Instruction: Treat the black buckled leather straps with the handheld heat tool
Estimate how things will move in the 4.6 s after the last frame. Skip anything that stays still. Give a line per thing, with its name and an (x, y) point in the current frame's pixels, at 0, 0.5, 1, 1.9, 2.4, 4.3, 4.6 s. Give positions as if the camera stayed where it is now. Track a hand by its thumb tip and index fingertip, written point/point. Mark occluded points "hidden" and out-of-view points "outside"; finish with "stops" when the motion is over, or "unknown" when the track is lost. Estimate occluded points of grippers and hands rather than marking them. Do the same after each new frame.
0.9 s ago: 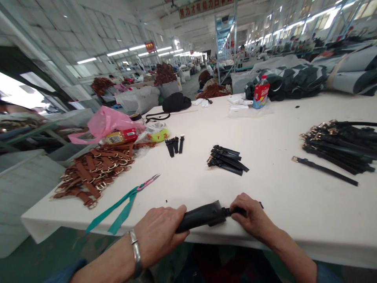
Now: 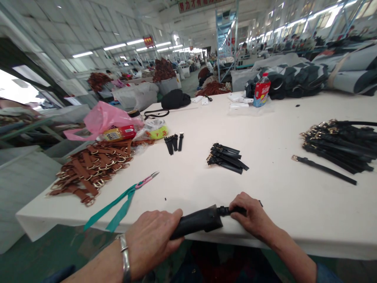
black handheld heat tool with hose: (195, 222) (193, 224) (186, 207) (195, 211) (191, 213) hidden hidden
black leather strap with gold buckle: hidden hidden hidden hidden hidden (226, 172) (230, 208)
left hand: (182, 235)/(183, 221) (174, 240)/(177, 222) (176, 221)/(172, 216) (185, 225)/(180, 219) (180, 229)/(177, 222) unknown
right hand: (235, 214)/(232, 213) (237, 214)/(231, 190) (237, 214)/(230, 197) (235, 214)/(228, 202) (233, 213)/(231, 209) (223, 177)/(219, 174) (224, 213)/(217, 210)

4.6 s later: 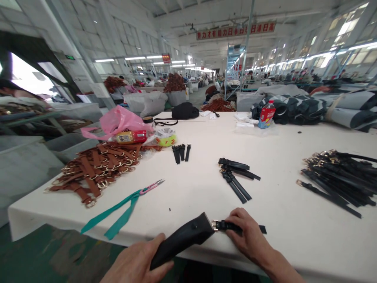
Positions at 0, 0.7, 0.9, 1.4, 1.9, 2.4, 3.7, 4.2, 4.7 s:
black handheld heat tool with hose: hidden (199, 229) (200, 229) (198, 229) (204, 226) (202, 226) (205, 221) (206, 216) (204, 216)
right hand: (231, 232)/(224, 228) (233, 231)/(228, 228) (232, 230)/(228, 231) (229, 216)/(231, 223) (239, 233)/(234, 224) (242, 236)/(234, 227) (240, 235)/(237, 227) (240, 235)/(238, 229) (240, 237)/(237, 230)

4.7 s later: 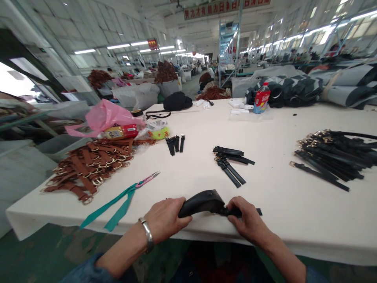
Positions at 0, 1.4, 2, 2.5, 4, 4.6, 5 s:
black handheld heat tool with hose: (199, 203) (184, 209) (183, 218) (185, 221) (187, 210) (188, 214) (189, 216)
black leather strap with gold buckle: (236, 211) (225, 227) (224, 230) (229, 217) (233, 213) stops
left hand: (190, 217)/(185, 213) (176, 228)/(170, 224) (173, 235)/(168, 232) (172, 239)/(170, 228) (177, 220)/(177, 213) (176, 226)/(176, 217) (177, 230)/(178, 221)
right hand: (234, 218)/(232, 213) (227, 211)/(227, 216) (224, 212)/(212, 203) (227, 219)/(219, 208) (231, 220)/(227, 218) (230, 220)/(230, 221) (230, 220)/(230, 221)

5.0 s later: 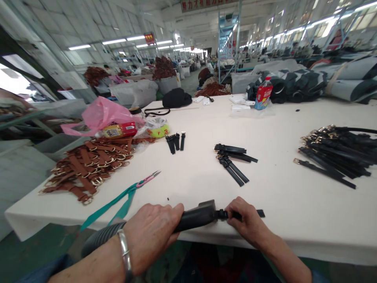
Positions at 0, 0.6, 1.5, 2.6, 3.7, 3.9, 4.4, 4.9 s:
black handheld heat tool with hose: (192, 219) (184, 207) (191, 214) (161, 193) stops
pink thread snips with teal ribbon: (145, 181) (145, 181) (145, 181) (140, 183) (190, 229) (196, 228) (202, 224) (201, 220)
left hand: (180, 232)/(181, 223) (171, 220)/(166, 214) (179, 227)/(175, 220) (150, 182)/(148, 177) (195, 236)/(196, 226) (201, 230)/(202, 229) (204, 227)/(205, 222) (203, 224)/(206, 219)
right hand: (233, 220)/(233, 221) (234, 220)/(233, 220) (234, 220)/(231, 218) (216, 213)/(217, 220) (215, 208)/(219, 215) stops

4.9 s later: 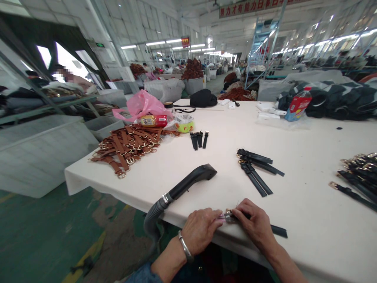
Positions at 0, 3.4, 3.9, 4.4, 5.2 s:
black handheld heat tool with hose: (188, 182) hidden hidden hidden (221, 204)
pink thread snips with teal ribbon: (223, 217) (168, 162) stops
black leather strap with gold buckle: hidden (253, 176) (253, 207) (254, 213) (256, 214)
right hand: (234, 210)/(235, 219) (250, 180)/(251, 176) (261, 213)/(252, 206) (252, 217)/(248, 212) (256, 218)/(253, 214)

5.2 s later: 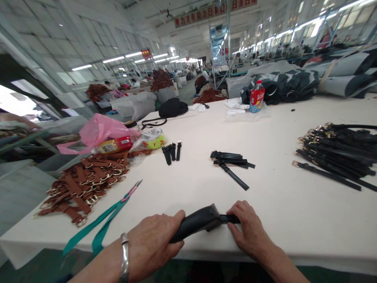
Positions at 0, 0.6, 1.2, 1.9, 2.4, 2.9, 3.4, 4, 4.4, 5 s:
black handheld heat tool with hose: (193, 223) (203, 219) (201, 223) (185, 209) (199, 215) (178, 216) (184, 235) (188, 234) (190, 231) (192, 231)
left hand: (181, 243)/(184, 226) (186, 238)/(189, 221) (182, 242)/(187, 223) (172, 228)/(173, 218) (186, 232)/(188, 220) (165, 238)/(165, 228) (168, 261)/(173, 240) (167, 263)/(175, 235) (169, 259)/(175, 238) (175, 257)/(178, 238)
right hand: (234, 224)/(230, 221) (234, 224)/(230, 219) (234, 225)/(231, 220) (235, 226)/(231, 221) (233, 225)/(229, 219) (230, 218)/(226, 220) (224, 224)/(221, 224) (220, 216)/(219, 218) (219, 213)/(219, 216) (223, 218)/(219, 216)

